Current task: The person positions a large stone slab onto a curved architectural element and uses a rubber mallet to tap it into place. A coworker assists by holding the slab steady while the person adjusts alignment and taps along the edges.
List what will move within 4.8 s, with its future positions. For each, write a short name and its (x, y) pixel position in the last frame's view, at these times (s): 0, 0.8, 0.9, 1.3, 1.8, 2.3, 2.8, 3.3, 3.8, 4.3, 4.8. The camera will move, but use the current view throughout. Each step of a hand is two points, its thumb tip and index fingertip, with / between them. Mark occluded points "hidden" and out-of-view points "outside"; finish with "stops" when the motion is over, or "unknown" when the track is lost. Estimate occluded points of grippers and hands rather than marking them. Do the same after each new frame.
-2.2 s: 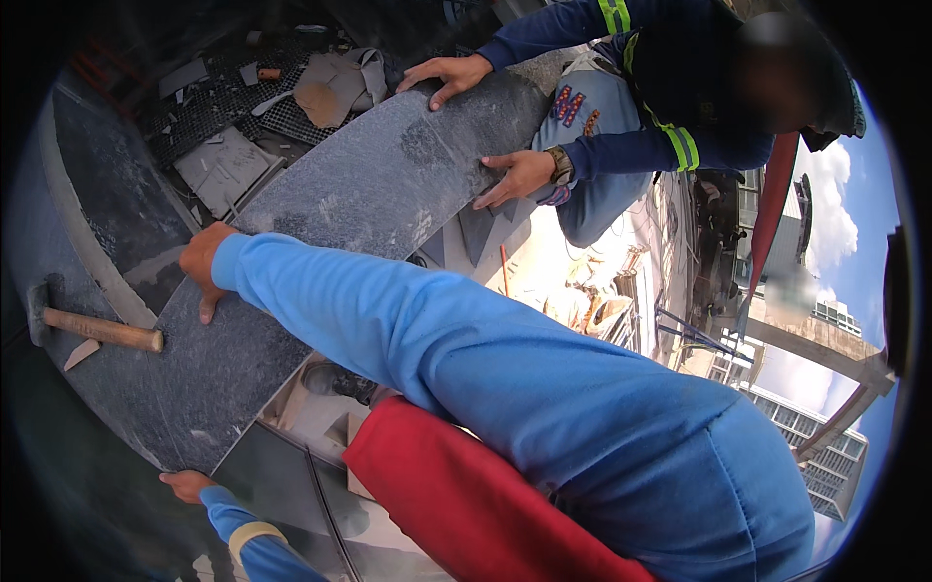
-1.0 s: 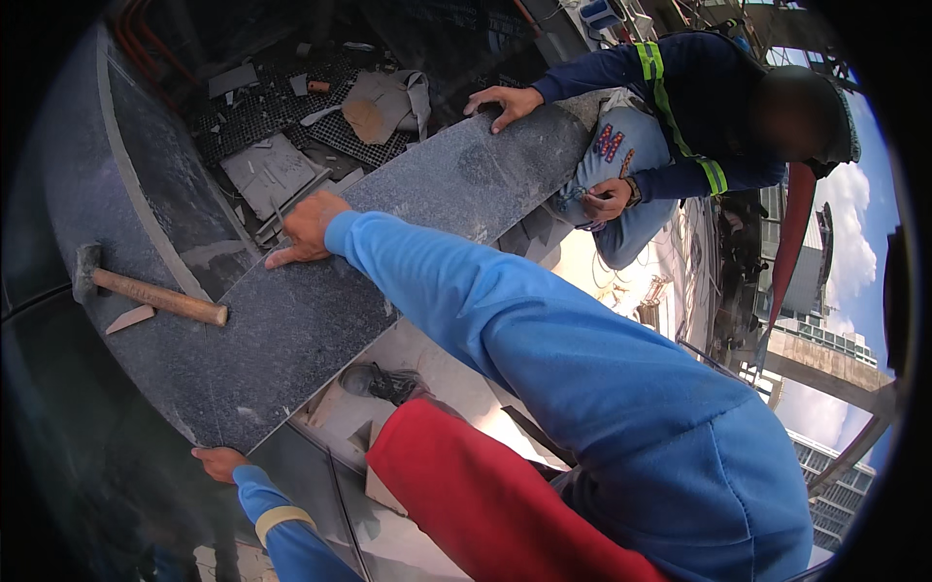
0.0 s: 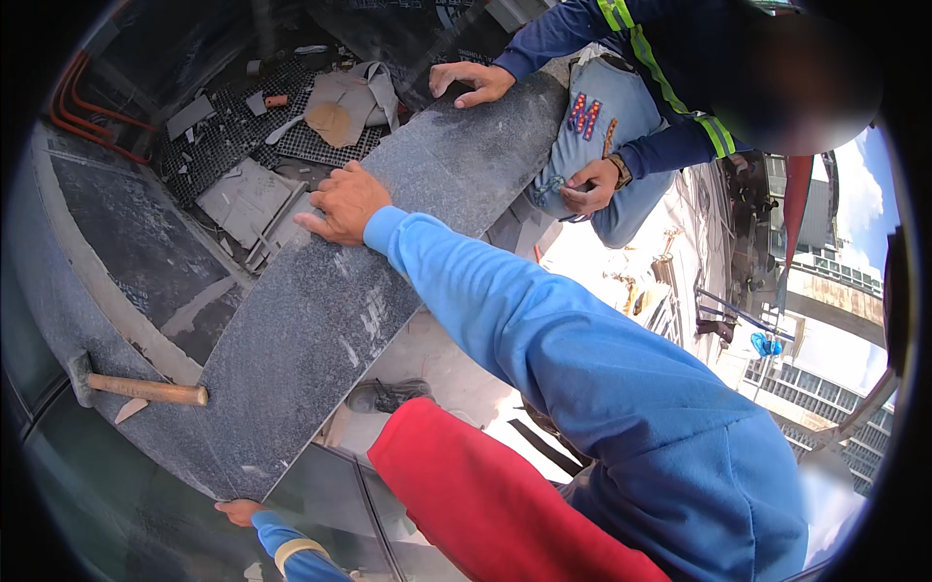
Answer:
long dark grey stone slab: (364, 269) (306, 335) (298, 355) (298, 379) (293, 378) (298, 378) (296, 383) (290, 393) (320, 301) (325, 329) (295, 351)
left hand: (214, 504)/(227, 501) (217, 498)/(236, 489) stops
right hand: (302, 225)/(324, 209) (302, 223)/(326, 200) (277, 280)/(286, 236) (240, 381)/(226, 315) (237, 387)/(216, 339) (228, 403)/(218, 348) (221, 396)/(223, 349) (219, 387)/(200, 349) (283, 428)/(260, 429) (276, 333)/(265, 313) (284, 278)/(282, 268)

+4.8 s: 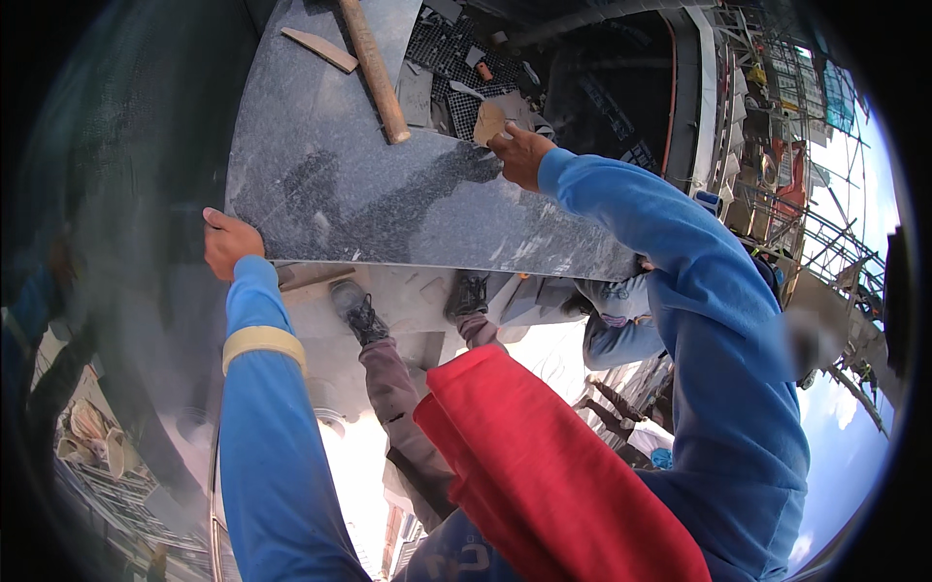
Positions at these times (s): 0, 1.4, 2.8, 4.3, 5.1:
long dark grey stone slab: (502, 211) (420, 224) (429, 178) (510, 207) (490, 229)
left hand: (207, 209)/(216, 220) (209, 210)/(224, 221) (249, 190)/(228, 193) (153, 188)/(145, 218) (181, 206)/(177, 228)
right hand: (523, 177)/(519, 171) (468, 179)/(488, 142) (470, 186)/(488, 149) (422, 166)/(441, 132) (464, 167)/(475, 149)

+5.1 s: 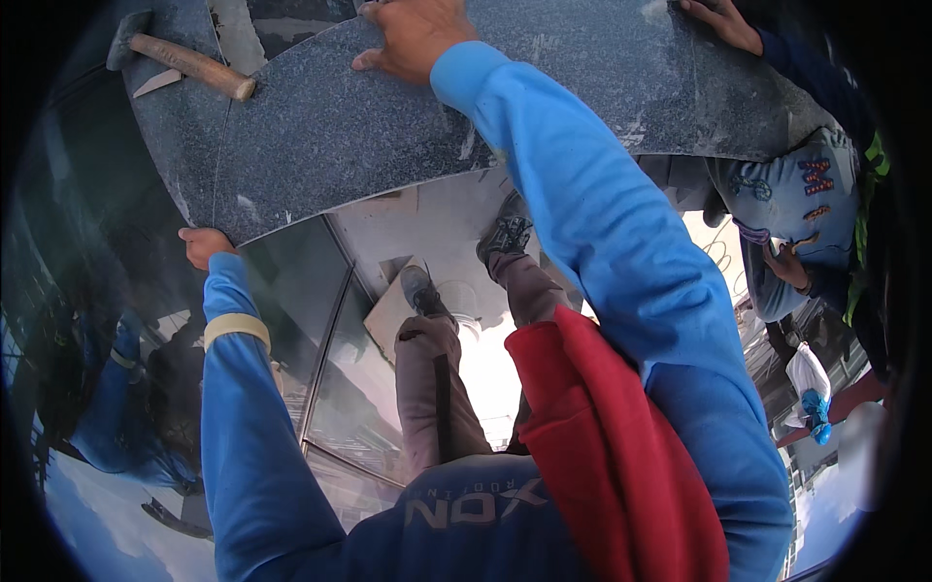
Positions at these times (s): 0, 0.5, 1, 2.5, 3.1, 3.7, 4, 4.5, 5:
long dark grey stone slab: (437, 116) (427, 105) (374, 45) (709, 188) stops
left hand: (180, 230)/(199, 236) (169, 215)/(185, 216) (205, 214)/(214, 197) (539, 314)/(542, 297) (611, 339)/(615, 337) (625, 356)/(631, 353) (624, 360)/(625, 358) (600, 202)/(595, 188) (684, 247)/(681, 238)
right hand: (360, 53)/(374, 22) (344, 28)/outside (383, 87)/(404, 34) (590, 322)/(595, 308) (623, 343)/(628, 327) (633, 362)/(642, 353) (625, 375)/(634, 374) (621, 384)/(623, 383) (714, 375)/(716, 374)

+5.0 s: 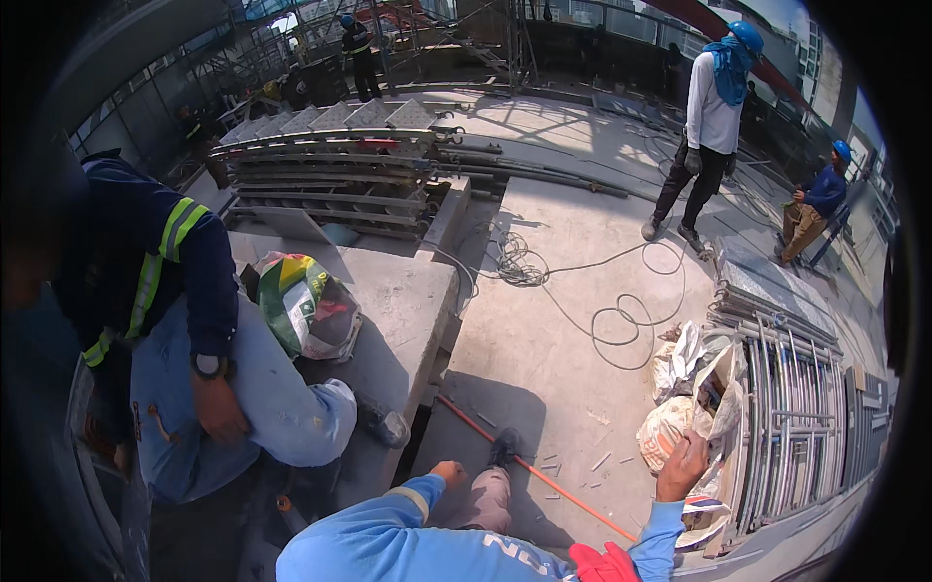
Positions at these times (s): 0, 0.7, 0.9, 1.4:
left hand: (467, 474)/(461, 471) (489, 250)/(482, 254) (494, 217)/(489, 227) (530, 195)/(523, 198)
right hand: (686, 444)/(685, 436) (618, 389)/(623, 394) (643, 247)/(644, 249) (638, 186)/(642, 192)

